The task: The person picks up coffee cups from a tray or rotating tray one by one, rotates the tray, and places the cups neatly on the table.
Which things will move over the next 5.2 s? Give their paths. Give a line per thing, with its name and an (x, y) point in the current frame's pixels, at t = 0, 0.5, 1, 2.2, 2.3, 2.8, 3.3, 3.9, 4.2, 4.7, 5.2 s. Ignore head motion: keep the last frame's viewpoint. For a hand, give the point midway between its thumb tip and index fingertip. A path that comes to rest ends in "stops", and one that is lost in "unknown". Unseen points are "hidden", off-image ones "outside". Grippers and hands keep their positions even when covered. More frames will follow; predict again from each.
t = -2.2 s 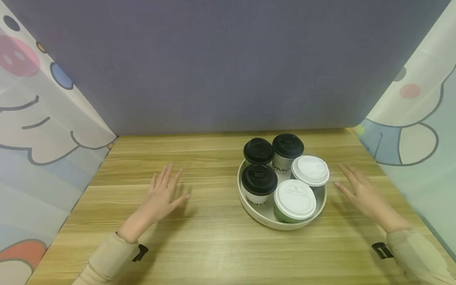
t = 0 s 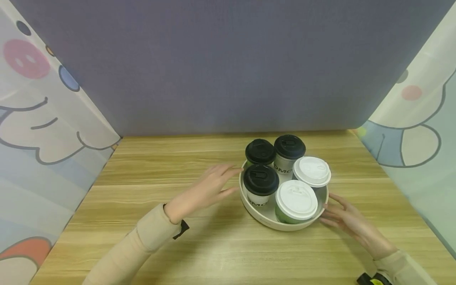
white paper cup with black lid: (260, 185) (260, 185) (261, 186) (261, 186) (260, 184) (259, 178) (246, 170) (217, 162) (207, 159) (195, 155) (189, 152)
left hand: (240, 182) (262, 182) (273, 186) (274, 191) (274, 189) (270, 182) (255, 175) (223, 163) (213, 160) (200, 152) (194, 148)

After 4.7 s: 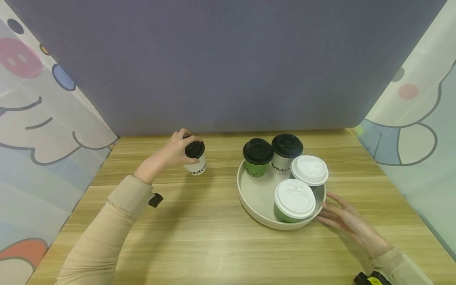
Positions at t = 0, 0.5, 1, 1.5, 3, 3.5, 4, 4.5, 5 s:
white paper cup with black lid: (192, 154) (186, 152) stops
left hand: (198, 152) (191, 148) (188, 146) (188, 146) (190, 142) (200, 144) (221, 161) (242, 185) (254, 205)

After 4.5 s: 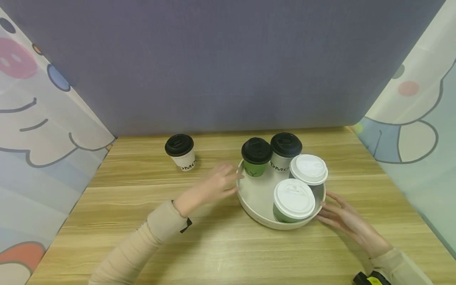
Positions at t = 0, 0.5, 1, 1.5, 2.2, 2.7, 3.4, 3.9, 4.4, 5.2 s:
left hand: (241, 185) (253, 206) (262, 218) (263, 222) (261, 221) (265, 223) (268, 225) (260, 220) (252, 212) (242, 204)
right hand: (328, 201) (327, 201) (328, 202) (329, 203) (329, 202) (331, 188) (325, 180) (328, 187) (329, 194) (326, 204)

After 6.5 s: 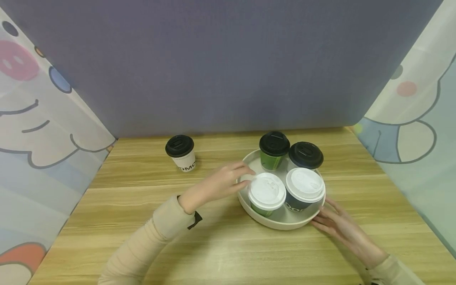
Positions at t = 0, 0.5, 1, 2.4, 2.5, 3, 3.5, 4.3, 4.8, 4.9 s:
green paper cup with white lid: (267, 195) (267, 195) (268, 195) (265, 183) (263, 179) (243, 155) (227, 147) (216, 149) stops
left hand: (252, 182) (269, 187) (281, 199) (278, 190) (275, 185) (253, 158) (236, 146) (224, 146) stops

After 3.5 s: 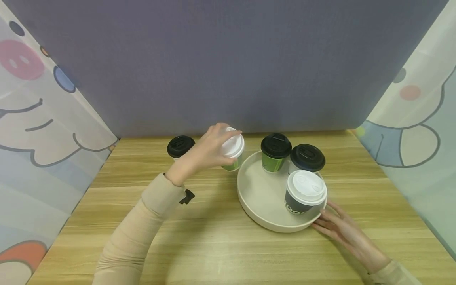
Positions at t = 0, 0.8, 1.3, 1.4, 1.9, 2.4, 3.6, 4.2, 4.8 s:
green paper cup with white lid: (229, 148) (217, 150) (216, 152) stops
left hand: (238, 147) (225, 147) (224, 147) (224, 147) (223, 148) (221, 147) (231, 154) (251, 181) (271, 207)
right hand: (326, 208) (327, 210) (327, 210) (327, 210) (328, 210) (328, 209) (326, 208) (329, 204) (331, 192)

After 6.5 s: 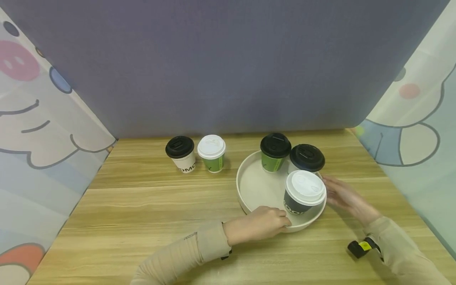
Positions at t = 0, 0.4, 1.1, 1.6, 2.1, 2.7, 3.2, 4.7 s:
left hand: (291, 233) (286, 233) (270, 228) (260, 223) (254, 216) (249, 212) (252, 210) (283, 185)
right hand: (324, 180) (329, 184) (331, 195) (331, 201) (329, 206) (327, 211) stops

